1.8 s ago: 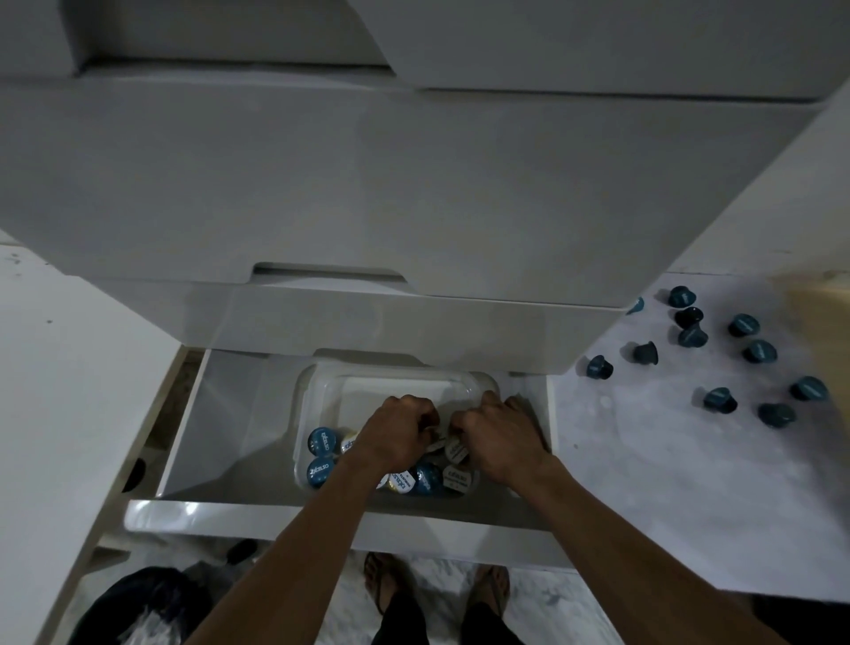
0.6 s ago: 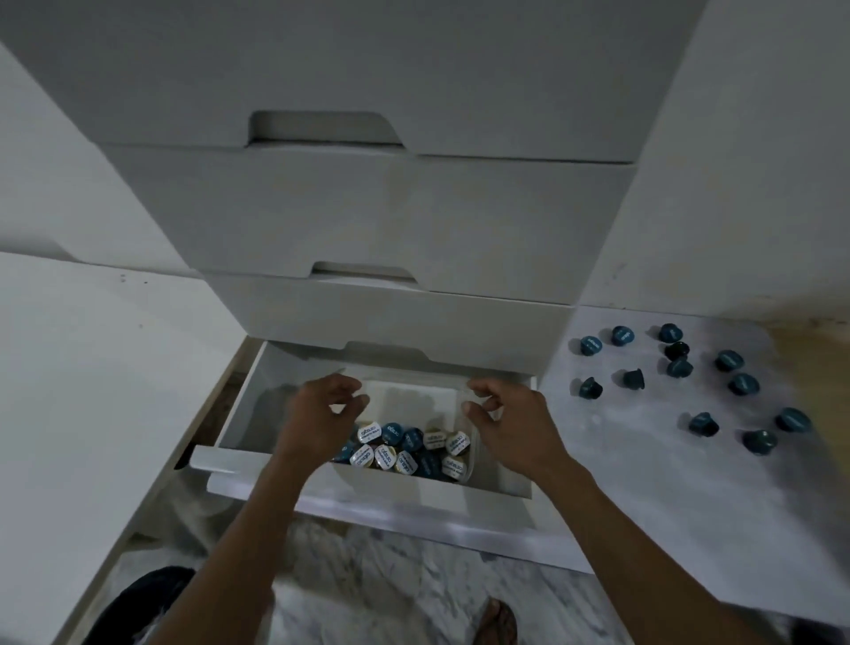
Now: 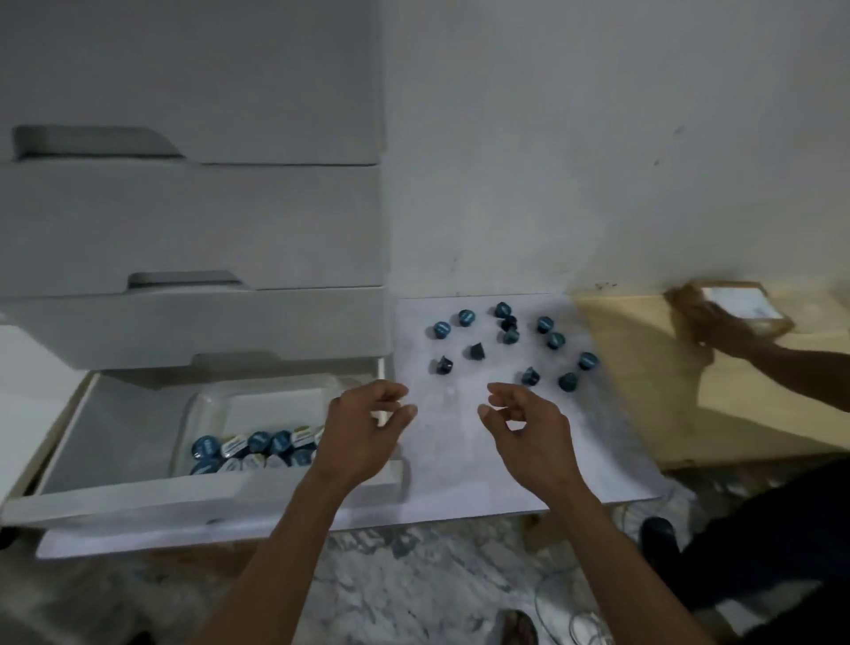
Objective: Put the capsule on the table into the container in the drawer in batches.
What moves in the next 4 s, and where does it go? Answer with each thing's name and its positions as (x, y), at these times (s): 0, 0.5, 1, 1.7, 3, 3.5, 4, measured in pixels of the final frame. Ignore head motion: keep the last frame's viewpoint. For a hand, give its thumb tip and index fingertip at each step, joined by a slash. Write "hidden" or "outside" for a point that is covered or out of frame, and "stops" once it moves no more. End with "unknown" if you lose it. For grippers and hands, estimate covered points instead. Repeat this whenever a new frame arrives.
teal-lidded coffee capsule: (530, 378) (530, 378) (527, 377) (527, 380) (385, 402) (188, 423) (194, 408)
teal-lidded coffee capsule: (567, 382) (567, 382) (563, 381) (563, 381) (446, 378) (298, 407) (243, 398)
left hand: (412, 406)/(407, 396) (548, 376)/(537, 367) (539, 368)/(527, 371) (537, 386)/(529, 376) (392, 414)/(387, 393) (200, 434)/(187, 418) (197, 414)/(196, 403)
right hand: (485, 407)/(488, 388) (616, 377)/(615, 367) (569, 382)/(562, 380) (561, 386)/(565, 382) (444, 398)/(449, 379) (295, 425)/(300, 406) (244, 410)/(239, 400)

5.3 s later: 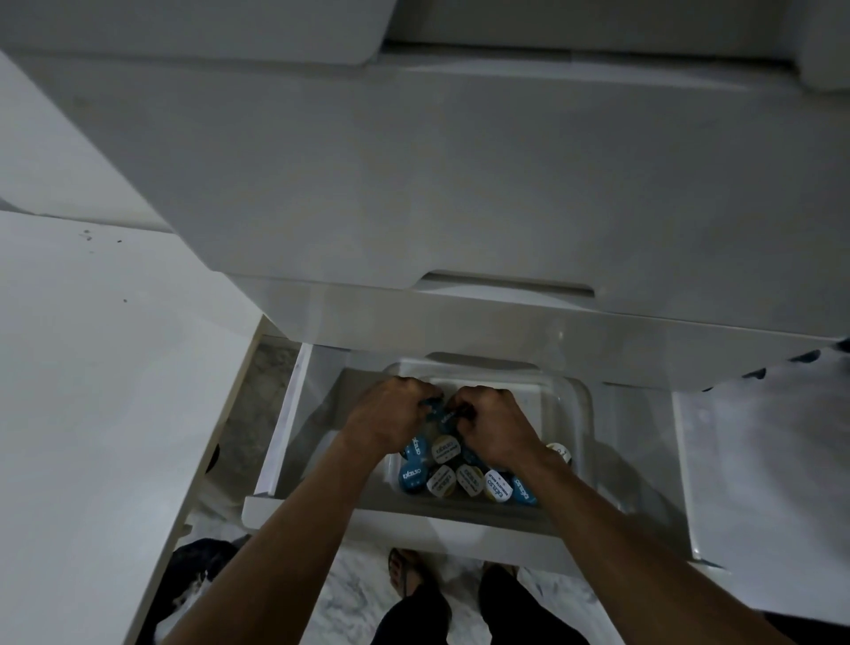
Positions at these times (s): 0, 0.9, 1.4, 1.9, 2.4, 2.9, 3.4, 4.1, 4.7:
teal-lidded coffee capsule: (700, 379) (700, 379) (700, 379) (700, 379) (697, 380) (699, 379) (700, 382) (791, 424) (550, 487)
white-lidded dark coffee capsule: (750, 367) (750, 367) (750, 367) (750, 367) (753, 366) (732, 374) (733, 376) outside (707, 491)
left hand: (429, 402)/(441, 395) (453, 404)/(451, 383) (748, 459)/(733, 446) (830, 413)/(791, 398) (731, 369)/(710, 375) (728, 386)/(720, 379) (733, 395)/(714, 382) (842, 446)/(831, 430) (586, 536)/(569, 511)
right hand: (464, 418)/(449, 404) (486, 408)/(492, 383) (798, 472)/(794, 442) outside (775, 355)/(771, 362) (754, 380)/(744, 363) (747, 384)/(748, 370) outside (716, 528)/(725, 504)

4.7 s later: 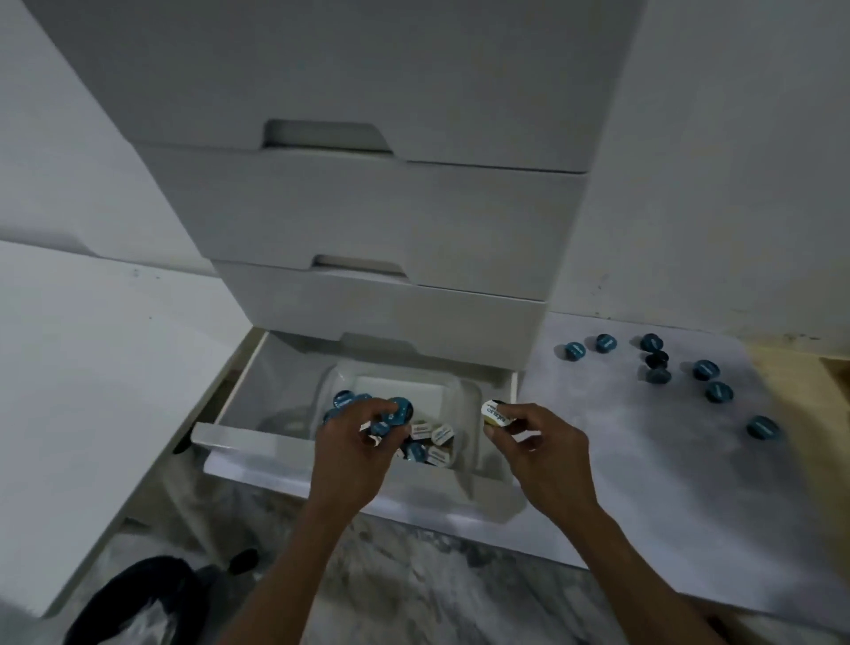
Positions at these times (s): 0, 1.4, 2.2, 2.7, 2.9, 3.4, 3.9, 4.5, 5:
teal-lidded coffee capsule: (398, 411) (386, 405) stops
white-lidded dark coffee capsule: (497, 414) (409, 407) stops
left hand: (405, 429)/(394, 410) (390, 409)/(388, 398) (388, 402)/(390, 394) (386, 386)/(384, 373) (389, 398)/(388, 383) (533, 429)/(530, 409) (744, 441)/(731, 421) (729, 412)/(713, 389) (730, 404)/(721, 394)
right hand: (491, 430)/(496, 412) (413, 412)/(412, 403) (402, 403)/(404, 398) (408, 393)/(415, 375) (415, 408)/(426, 389) (551, 441)/(567, 420) (804, 448)/(805, 437) (747, 438)/(760, 426) (760, 431)/(768, 422)

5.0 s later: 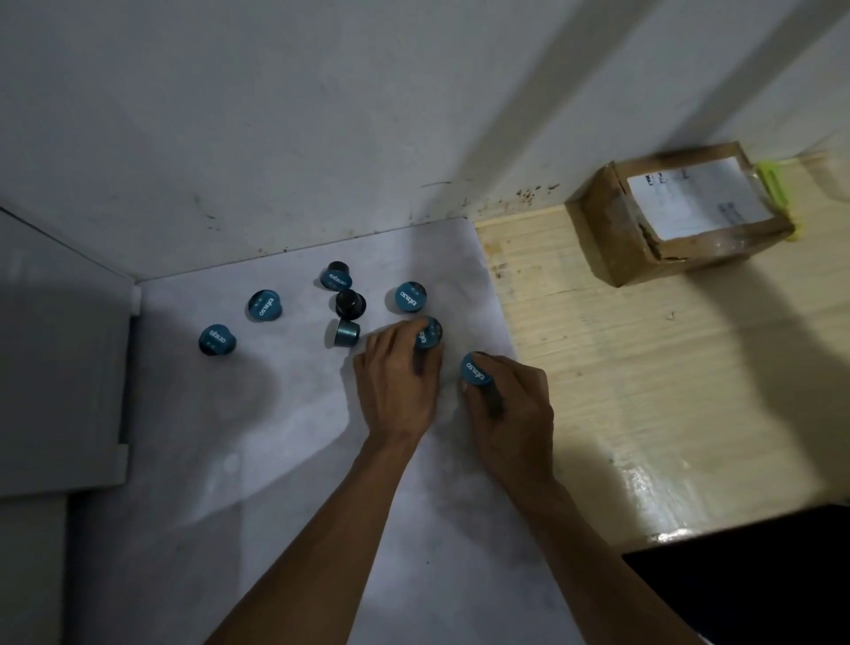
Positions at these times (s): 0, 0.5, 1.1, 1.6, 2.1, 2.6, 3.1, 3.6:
teal-lidded coffee capsule: (428, 334) (322, 424) outside outside outside outside outside outside
teal-lidded coffee capsule: (475, 370) (416, 412) outside outside outside outside outside outside
left hand: (437, 346)/(427, 332) (340, 443)/(318, 416) outside outside outside outside outside outside
right hand: (467, 383)/(481, 360) (408, 436)/(418, 405) outside outside outside outside outside outside

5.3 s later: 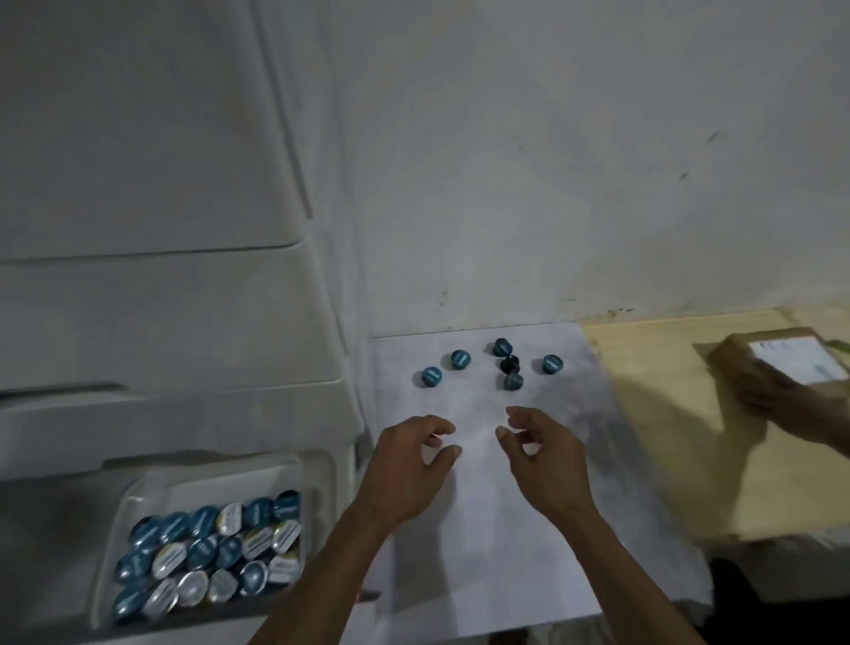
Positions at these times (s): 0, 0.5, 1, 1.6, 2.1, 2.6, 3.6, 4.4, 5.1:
teal-lidded coffee capsule: (513, 382) (513, 382) (518, 378) (517, 377) (487, 394) (205, 599) (154, 486) (168, 496) (158, 496)
teal-lidded coffee capsule: (551, 363) (551, 363) (551, 367) (550, 367) (525, 384) (332, 544) (199, 474) (193, 494) (184, 494)
left hand: (458, 444)/(454, 428) (519, 366)/(492, 366) (530, 376)/(521, 374) (527, 383)/(520, 374) (502, 403)/(488, 390) (216, 618)/(199, 600) (154, 494)/(157, 479) (158, 501)/(166, 497) (150, 501)/(156, 495)
right hand: (499, 429)/(506, 411) (546, 365)/(557, 349) (548, 371)/(550, 362) (551, 375)/(557, 366) (521, 399)/(531, 380) (322, 577)/(333, 543) (188, 487)/(194, 473) (179, 501)/(180, 494) (180, 500)/(173, 487)

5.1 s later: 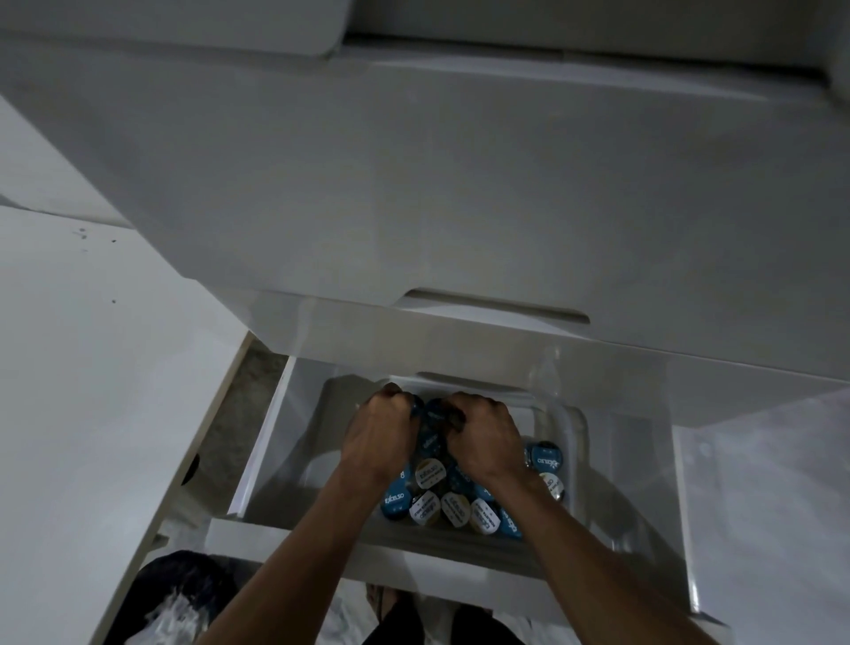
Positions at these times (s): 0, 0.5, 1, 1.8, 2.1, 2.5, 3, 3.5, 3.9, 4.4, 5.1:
teal-lidded coffee capsule: (796, 339) (796, 339) (796, 339) (796, 339) (796, 339) (798, 340) (791, 344) (795, 345) (799, 353) outside outside
teal-lidded dark coffee capsule: (805, 365) (805, 365) (805, 365) (805, 365) (805, 365) (807, 365) (834, 367) outside outside outside (777, 606)
left hand: (416, 411)/(415, 404) (426, 425)/(418, 406) (499, 501)/(491, 476) outside outside (811, 338)/(820, 327) (805, 326)/(800, 335) (823, 360)/(819, 332) (834, 362)/(821, 340) outside outside
right hand: (449, 420)/(437, 403) (456, 426)/(462, 401) (533, 504)/(543, 469) outside outside (825, 362)/(814, 353) (844, 369)/(845, 351) outside outside outside outside/(818, 642)

